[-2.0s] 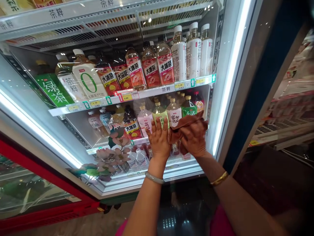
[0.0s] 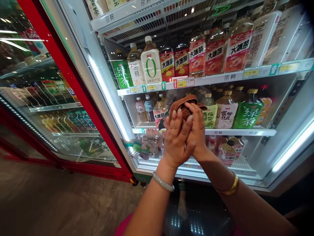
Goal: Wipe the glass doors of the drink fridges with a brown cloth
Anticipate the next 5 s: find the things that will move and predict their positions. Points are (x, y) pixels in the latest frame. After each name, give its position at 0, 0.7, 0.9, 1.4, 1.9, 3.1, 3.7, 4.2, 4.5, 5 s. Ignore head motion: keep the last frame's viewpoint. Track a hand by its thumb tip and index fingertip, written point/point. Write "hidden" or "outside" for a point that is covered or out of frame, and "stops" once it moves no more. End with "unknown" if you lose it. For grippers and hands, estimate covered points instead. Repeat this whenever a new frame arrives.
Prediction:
brown cloth: (185, 107) (155, 117) (172, 118) (175, 120) (176, 121) (184, 117) (194, 118) (201, 119) (200, 119) (206, 121)
left hand: (189, 140)/(182, 114) (161, 122)/(160, 117) (181, 124)/(176, 124) (182, 124)/(183, 119) (179, 124)/(178, 120) (185, 119)/(184, 113) (194, 118)/(192, 113) (203, 121)/(202, 116) (202, 124)/(202, 119) (206, 124)/(206, 119)
right hand: (181, 118)/(183, 105) (186, 117)/(184, 105) (184, 118)/(183, 106) (183, 119)/(183, 108) (189, 117)/(186, 106) (201, 115)/(197, 103) (212, 115)/(210, 102) stops

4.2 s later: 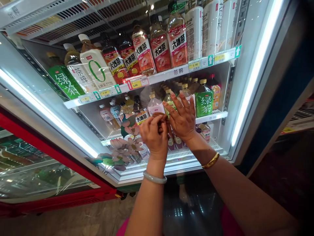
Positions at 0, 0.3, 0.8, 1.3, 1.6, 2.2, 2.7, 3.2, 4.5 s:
brown cloth: (158, 120) (159, 120) (164, 121) (159, 118) (153, 117) (148, 116) (150, 120) (152, 117) (178, 118)
left hand: (160, 122)/(159, 117) (161, 124)/(160, 119) (165, 124)/(165, 119) (165, 122)/(164, 116) (158, 118)/(154, 112) (155, 119)/(150, 112) (156, 122)/(150, 114) (160, 120)/(156, 111) (181, 122)/(178, 114)
right hand: (170, 114)/(163, 102) (169, 115)/(163, 103) (170, 115)/(164, 103) (174, 113)/(169, 102) (179, 108)/(180, 90) (183, 109)/(183, 92) (183, 110)/(182, 93) (184, 110)/(182, 94) (198, 105)/(196, 90)

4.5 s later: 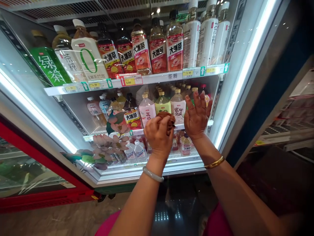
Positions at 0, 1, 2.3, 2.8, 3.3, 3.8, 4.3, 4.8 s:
brown cloth: (166, 121) (156, 117) (187, 131) (188, 128) (176, 130) (170, 129) (163, 122) (164, 124)
left hand: (169, 125)/(167, 116) (161, 119)/(158, 110) (187, 138)/(192, 130) (186, 135)/(190, 128) (178, 135)/(180, 128) (171, 133)/(172, 125) (165, 128)/(165, 119) (164, 133)/(168, 125)
right hand: (187, 110)/(186, 96) (187, 110)/(184, 95) (197, 113)/(197, 99) (197, 113)/(198, 99) (197, 114)/(197, 100) (197, 114)/(198, 99) (192, 123)/(198, 110) (188, 125)/(192, 111)

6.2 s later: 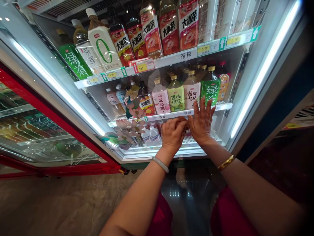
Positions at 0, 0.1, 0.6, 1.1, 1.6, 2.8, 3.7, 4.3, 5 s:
brown cloth: (180, 123) (175, 120) (172, 118) (177, 121) (167, 118) (180, 123) (173, 118) (171, 132) (173, 119)
left hand: (182, 129)/(185, 122) (176, 125)/(177, 117) (175, 125)/(175, 116) (179, 126)/(180, 118) (171, 123)/(171, 115) (181, 129)/(183, 122) (175, 124)/(175, 115) (167, 122)/(168, 113) (170, 124)/(162, 110)
right hand: (190, 116)/(196, 101) (191, 116)/(196, 101) (192, 117)/(196, 102) (192, 118)/(196, 102) (192, 118)/(195, 103) (192, 118)/(196, 103) (192, 118)/(196, 103) (166, 146)/(166, 118) (174, 125)/(170, 118)

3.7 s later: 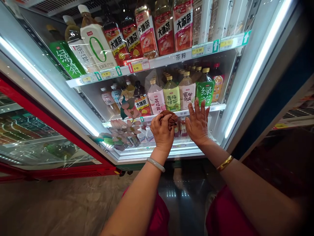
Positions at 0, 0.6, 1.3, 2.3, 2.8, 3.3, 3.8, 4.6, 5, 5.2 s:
brown cloth: (168, 119) (166, 132) (168, 119) (177, 114) (182, 110) (187, 110) (190, 105) (209, 99) (229, 96) (208, 105)
left hand: (170, 124)/(170, 115) (162, 122)/(163, 113) (165, 124)/(157, 111) (171, 124)/(167, 109) (173, 112)/(168, 98) (176, 114)/(171, 101) (176, 115)/(172, 101) (185, 118)/(183, 102) stops
right hand: (187, 118)/(190, 103) (161, 146)/(160, 118) (169, 125)/(165, 119) (179, 122)/(175, 118) (185, 117)/(181, 113) (190, 117)/(187, 111) (193, 115)/(191, 107) (203, 112)/(204, 100) (216, 107)/(232, 89) (202, 113)/(207, 102)

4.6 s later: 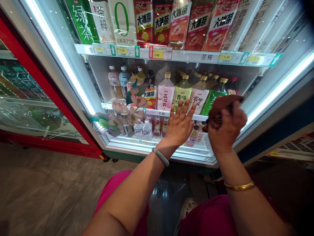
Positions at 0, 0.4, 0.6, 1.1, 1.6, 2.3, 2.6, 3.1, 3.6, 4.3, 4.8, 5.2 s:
brown cloth: (222, 109) (241, 112) (218, 115) (223, 116) (234, 116) (216, 124) (246, 123) (226, 120) (219, 119) (211, 115) (209, 112) (211, 110)
left hand: (191, 121)/(195, 104) (190, 121)/(195, 103) (192, 122)/(197, 104) (190, 122)/(196, 104) (189, 121)/(194, 104) (195, 133)/(202, 116) (197, 134)/(203, 116) (196, 133)/(204, 116) (193, 131)/(200, 113) (184, 123)/(189, 105) (181, 119)/(183, 101) (178, 116)/(179, 99)
right hand: (211, 120)/(217, 108) (225, 119)/(247, 106) (209, 121)/(218, 112) (213, 121)/(221, 116) (222, 119)/(232, 115) (210, 128)/(214, 123) (236, 124)/(245, 120) (221, 125)/(225, 121) (213, 123)/(216, 119) (203, 121)/(207, 115) (202, 118)/(206, 111) (202, 115)/(205, 110)

